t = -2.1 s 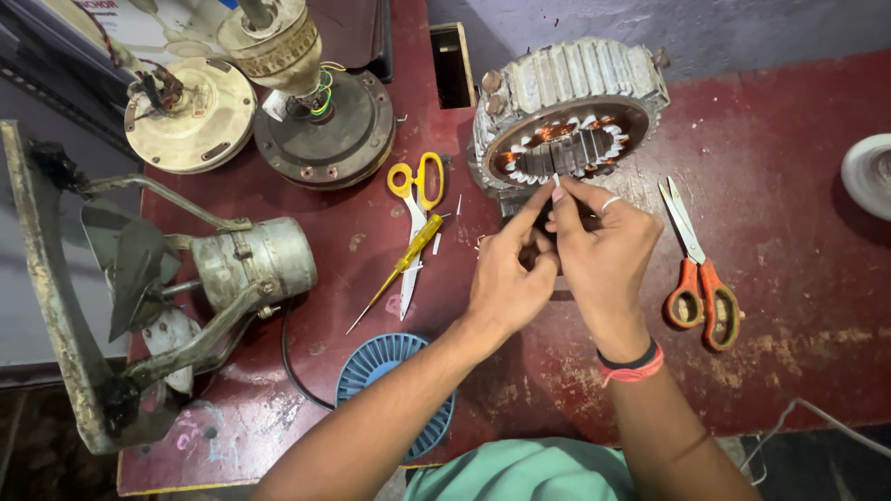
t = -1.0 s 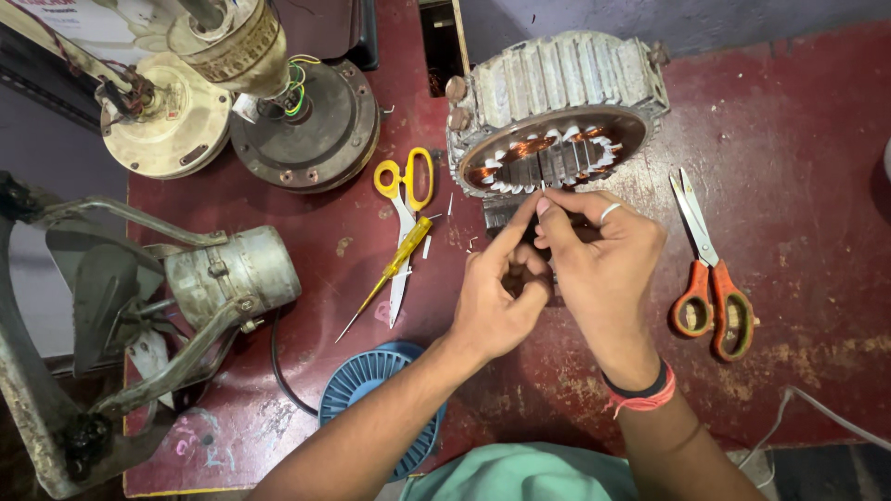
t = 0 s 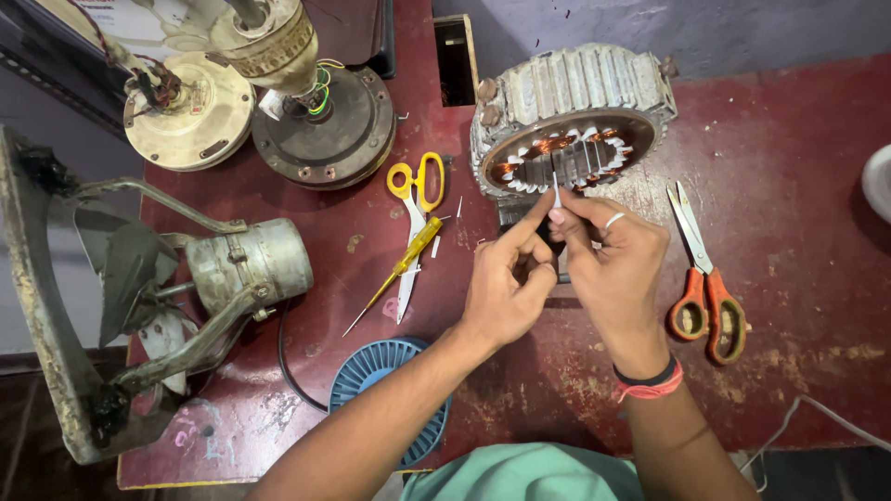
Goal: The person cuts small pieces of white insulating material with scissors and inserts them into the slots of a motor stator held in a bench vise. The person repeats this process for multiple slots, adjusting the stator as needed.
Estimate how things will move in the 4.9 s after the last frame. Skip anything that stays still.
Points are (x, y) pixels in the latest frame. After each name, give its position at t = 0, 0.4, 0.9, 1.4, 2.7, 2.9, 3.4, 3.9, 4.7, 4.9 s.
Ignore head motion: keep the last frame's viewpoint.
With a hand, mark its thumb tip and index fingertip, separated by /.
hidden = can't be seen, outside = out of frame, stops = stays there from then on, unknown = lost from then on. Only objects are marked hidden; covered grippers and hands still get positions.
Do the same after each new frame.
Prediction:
small white insulating strip: (555, 191) (557, 182) (555, 177) (554, 175) stops
left hand: (544, 264)/(549, 194) (538, 256)/(546, 202) (538, 258)/(551, 229) (536, 257)/(548, 238) (544, 255)/(547, 232) (546, 256)/(549, 220) (558, 261)/(564, 189) (550, 261)/(563, 185) (543, 247)/(553, 178) (545, 248)/(561, 182)
right hand: (561, 212)/(562, 190) (562, 197)/(570, 192) (562, 196)/(575, 197) (560, 188)/(576, 198) (553, 190)/(571, 138) (610, 191)/(592, 127) (612, 60)/(596, 71) (609, 60)/(595, 66) (621, 75)/(604, 82) (632, 62)/(615, 63)

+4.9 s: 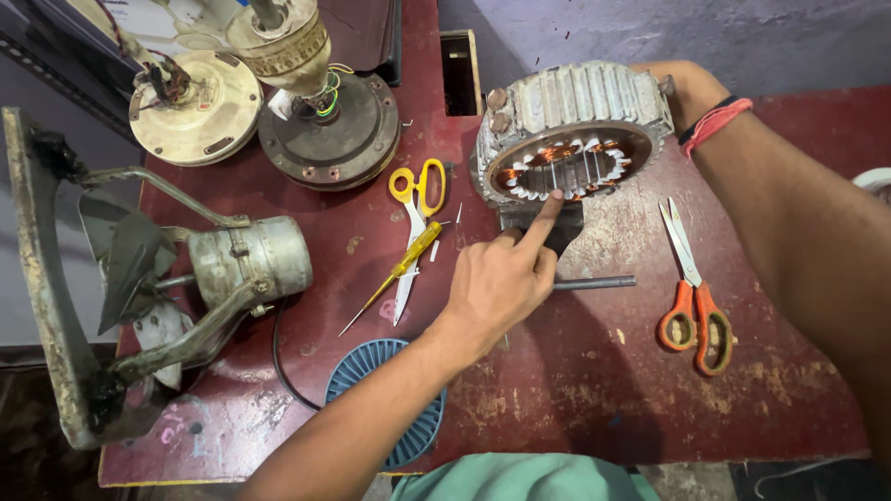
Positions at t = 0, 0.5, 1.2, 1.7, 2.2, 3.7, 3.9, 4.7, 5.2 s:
left hand: (542, 249)/(558, 187) (510, 222)/(504, 211) (511, 223)/(496, 219) (517, 223)/(505, 216) (525, 225)/(514, 217) (521, 224)/(515, 210) (515, 221)/(515, 208) (532, 242)/(551, 217) (480, 211)/(489, 200)
right hand: (626, 79)/(610, 80) (652, 161)/(636, 114) (552, 194)/(585, 146) (564, 203)/(579, 137) (558, 210)/(566, 148) (567, 208)/(573, 141) (608, 215)/(640, 140) (550, 306)/(551, 294) (650, 287)/(658, 266)

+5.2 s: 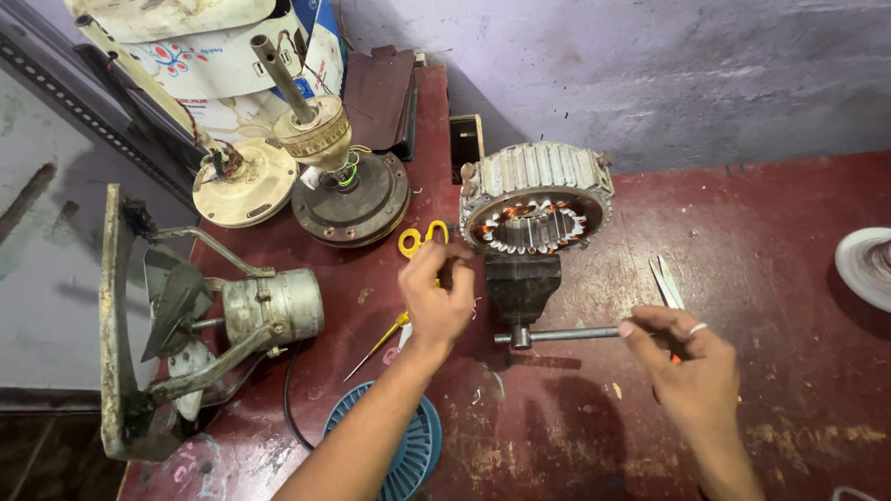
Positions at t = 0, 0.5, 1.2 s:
steel bench vise handle: (560, 335) (577, 330) (594, 318)
left hand: (459, 261)/(466, 252) (470, 266)/(467, 264) (529, 300)/(509, 275)
right hand: (622, 334)/(632, 315) (633, 326)/(627, 317) (655, 277)/(647, 298)

